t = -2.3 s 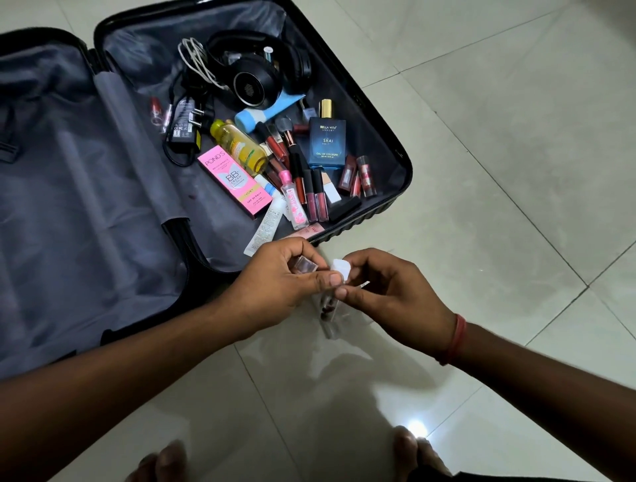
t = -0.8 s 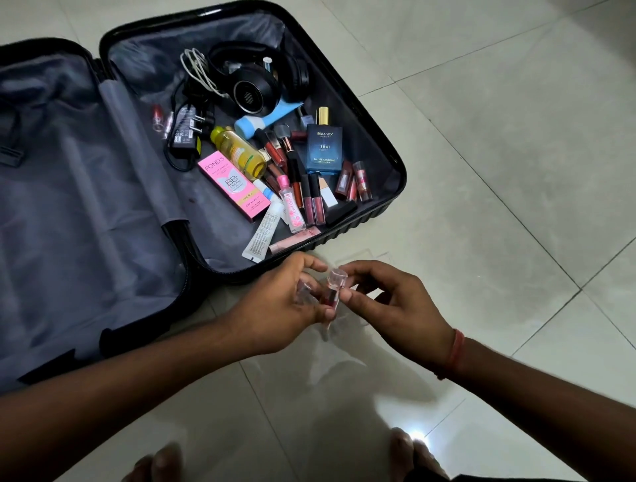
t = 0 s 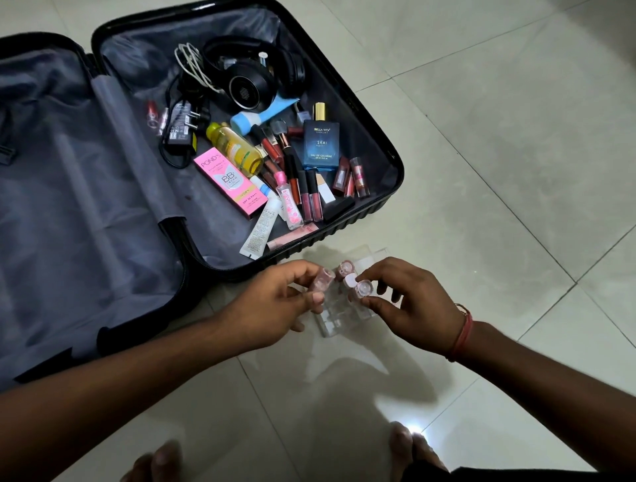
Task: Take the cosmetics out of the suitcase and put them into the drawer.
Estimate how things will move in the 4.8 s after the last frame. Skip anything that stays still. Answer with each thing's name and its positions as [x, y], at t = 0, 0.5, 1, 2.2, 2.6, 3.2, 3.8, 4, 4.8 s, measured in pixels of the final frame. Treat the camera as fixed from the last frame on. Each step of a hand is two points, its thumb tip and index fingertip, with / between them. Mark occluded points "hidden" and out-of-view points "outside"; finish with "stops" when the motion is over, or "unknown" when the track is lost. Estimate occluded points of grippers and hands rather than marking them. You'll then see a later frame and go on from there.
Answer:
clear plastic lipstick organizer box: [344, 301] [353, 296] [365, 279] [361, 274] stops
clear-cased lipstick: [363, 289] [376, 275] stops
clear-cased pink lipstick: [321, 281] [324, 276] [331, 272] [386, 281] stops
pink Pond's BB cream box: [230, 181] [230, 181] [230, 181] [230, 181] [230, 181] [230, 181] [230, 181] [215, 172] [207, 162]
bunch of black-capped liquid lipsticks: [309, 196] [309, 196] [309, 196] [309, 196] [309, 196] [309, 196] hidden hidden [276, 185]
left hand: [319, 294]/[331, 282] [323, 287]/[334, 266] [328, 287]/[339, 274] [302, 269]/[304, 219] [303, 269]/[305, 218] [293, 230]/[300, 232] [252, 170]/[258, 166] [240, 171]/[248, 166] [257, 185]/[276, 164]
right hand: [362, 294]/[358, 281] [340, 335]/[368, 282] [353, 318]/[373, 264] [389, 286]/[387, 276] [392, 291]/[390, 279] [352, 207]/[351, 209] [275, 203]/[302, 194] [259, 206]/[282, 205] [266, 195]/[283, 185]

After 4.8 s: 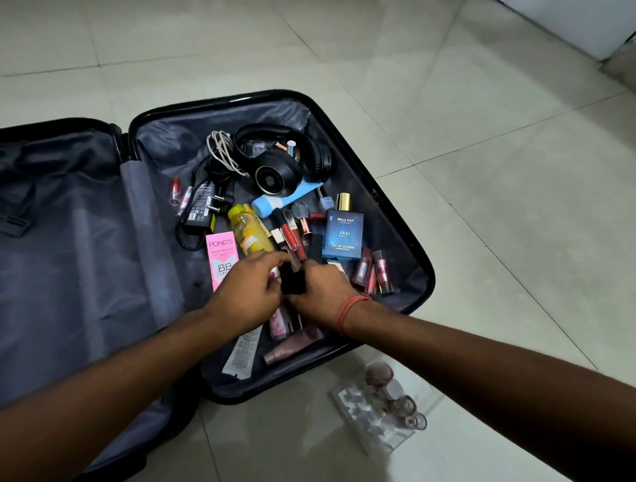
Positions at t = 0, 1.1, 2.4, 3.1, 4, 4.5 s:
blue perfume bottle: [343, 235] [277, 244] [287, 243] [287, 243] [287, 243] [275, 240]
clear lip balm with pink label: [382, 271] [382, 271] [316, 270] [276, 294] [265, 286] [232, 249]
red lip balm with green end: [372, 280] [372, 280] hidden hidden [276, 256] hidden
bunch of black-capped liquid lipsticks: [293, 281] hidden [309, 301] stops
left hand: [273, 280]/[295, 258] [251, 260]/[254, 216] [325, 286]/[327, 273] [281, 267]/[292, 291] [278, 269]/[284, 260] [241, 258]/[246, 231]
right hand: [281, 291]/[300, 277] [258, 260]/[291, 225] [318, 254]/[322, 241] [361, 271]/[367, 267] [318, 226]/[315, 231] [265, 259]/[285, 214]

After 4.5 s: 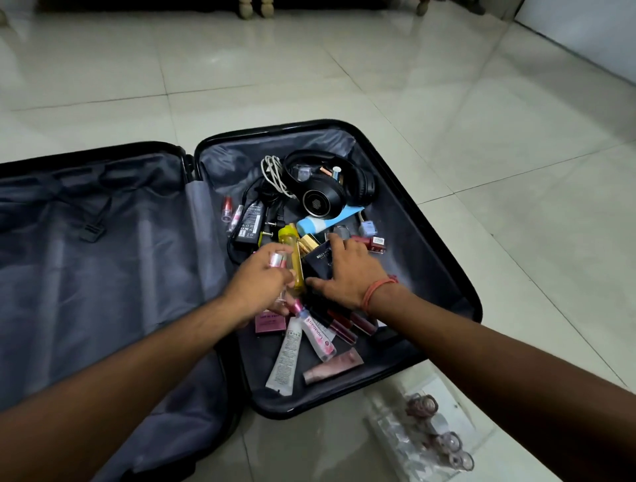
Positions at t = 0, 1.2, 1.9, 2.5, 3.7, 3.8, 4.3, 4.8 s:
blue perfume bottle: [320, 260] [388, 270] stops
black headphones: [327, 185] [327, 185] [324, 166] [324, 182] stops
clear lip balm with pink label: [277, 266] [251, 233] [265, 234] [239, 213] hidden hidden [188, 191] [193, 193]
clear tube of red lip balm: [227, 209] [227, 209] [227, 209] [227, 209] [210, 226] [209, 228] hidden hidden
clear and pink lip balm tube: [236, 219] [236, 219] [236, 219] hidden [228, 206] [228, 208] [233, 219] [215, 195]
left hand: [289, 276]/[295, 250] [264, 240]/[266, 228] [270, 238]/[275, 221] [252, 219]/[255, 203] [200, 196]/[204, 196] [198, 200]/[200, 197] [214, 199]/[207, 196] [220, 198]/[208, 213]
right hand: [310, 278]/[330, 236] [327, 264]/[335, 258] [321, 187]/[334, 173] [315, 213]/[329, 191] [227, 228]/[235, 205] [228, 230]/[235, 205] [237, 202]/[230, 200] [242, 182]/[239, 188]

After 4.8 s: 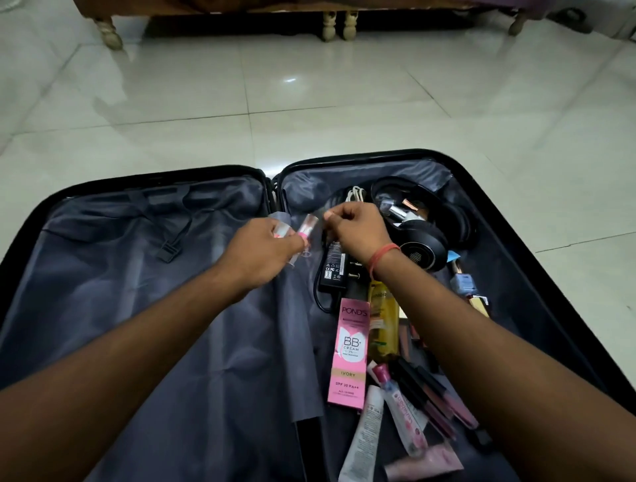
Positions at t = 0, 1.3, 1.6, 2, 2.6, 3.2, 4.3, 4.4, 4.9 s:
clear lip balm with pink label: [281, 231] [386, 320] [460, 439] outside outside outside outside outside outside
red lip balm with green end: hidden [505, 369] outside outside outside hidden outside stops
clear tube of red lip balm: hidden [399, 337] [472, 401] outside outside outside outside outside hidden
clear and pink lip balm tube: [303, 235] [439, 323] hidden hidden hidden hidden outside outside outside
left hand: [307, 238]/[293, 254] [420, 332]/[410, 341] [499, 454]/[487, 442] outside outside outside outside outside outside
right hand: [327, 216]/[323, 223] [505, 367]/[492, 334] outside/[585, 460] outside outside outside outside outside outside

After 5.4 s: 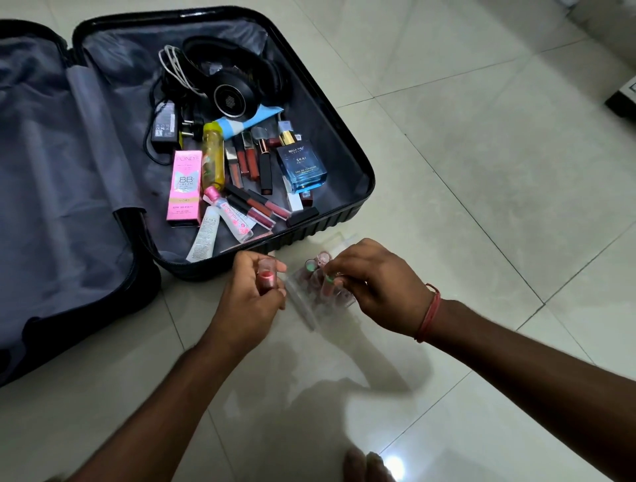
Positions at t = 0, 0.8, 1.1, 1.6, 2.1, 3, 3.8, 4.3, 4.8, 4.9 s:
clear plastic lipstick organizer box: [318, 288] [318, 288] [318, 288] [318, 288] [375, 287] [400, 280] [397, 289] [452, 208] hidden hidden
clear lip balm with pink label: [266, 275] [325, 283] [332, 299] [371, 302] [401, 303] hidden hidden hidden hidden hidden
clear and pink lip balm tube: [329, 282] hidden hidden hidden [392, 295] [392, 295] hidden hidden hidden hidden
left hand: [281, 293]/[278, 270] [317, 302]/[319, 280] [290, 278]/[293, 275] [286, 270]/[292, 259] [341, 286]/[349, 281] [380, 240]/[375, 257] [391, 286]/[374, 293] [432, 180]/[400, 216] unknown
right hand: [340, 276]/[326, 269] [330, 283]/[330, 274] [340, 297]/[329, 282] [345, 301]/[337, 289] [404, 292]/[394, 294] [437, 264]/[430, 261] [396, 320]/[415, 272] [435, 256]/[465, 209] unknown

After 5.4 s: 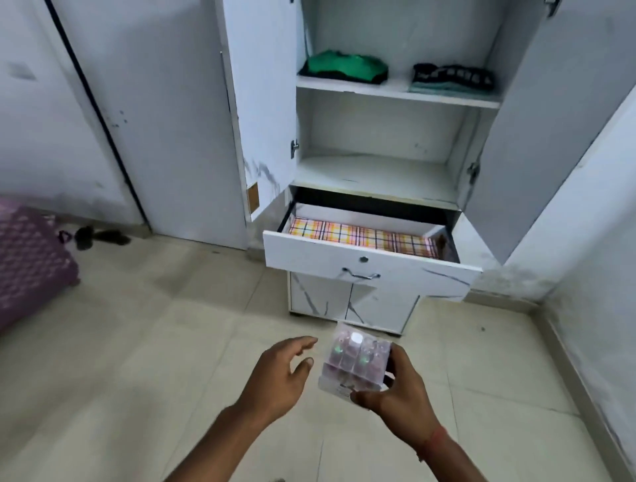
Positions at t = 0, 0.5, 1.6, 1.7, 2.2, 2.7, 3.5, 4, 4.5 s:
clear plastic lipstick organizer box: [356, 362] [349, 225] [333, 208] [333, 209] [327, 208] [304, 204] [305, 205] [305, 205] hidden
left hand: [310, 360]/[318, 339] [311, 239]/[309, 229] [308, 221]/[302, 213] [308, 221]/[301, 212] [303, 225]/[301, 221] [299, 228]/[300, 228] [299, 225]/[298, 222] [282, 223]/[281, 227] outside
right hand: [355, 401]/[368, 352] [344, 249]/[358, 224] [332, 221]/[340, 206] [331, 221]/[343, 212] [325, 219]/[335, 215] [303, 214]/[314, 211] [307, 228]/[310, 226] [282, 203]/[291, 211] [178, 440]/[159, 422]

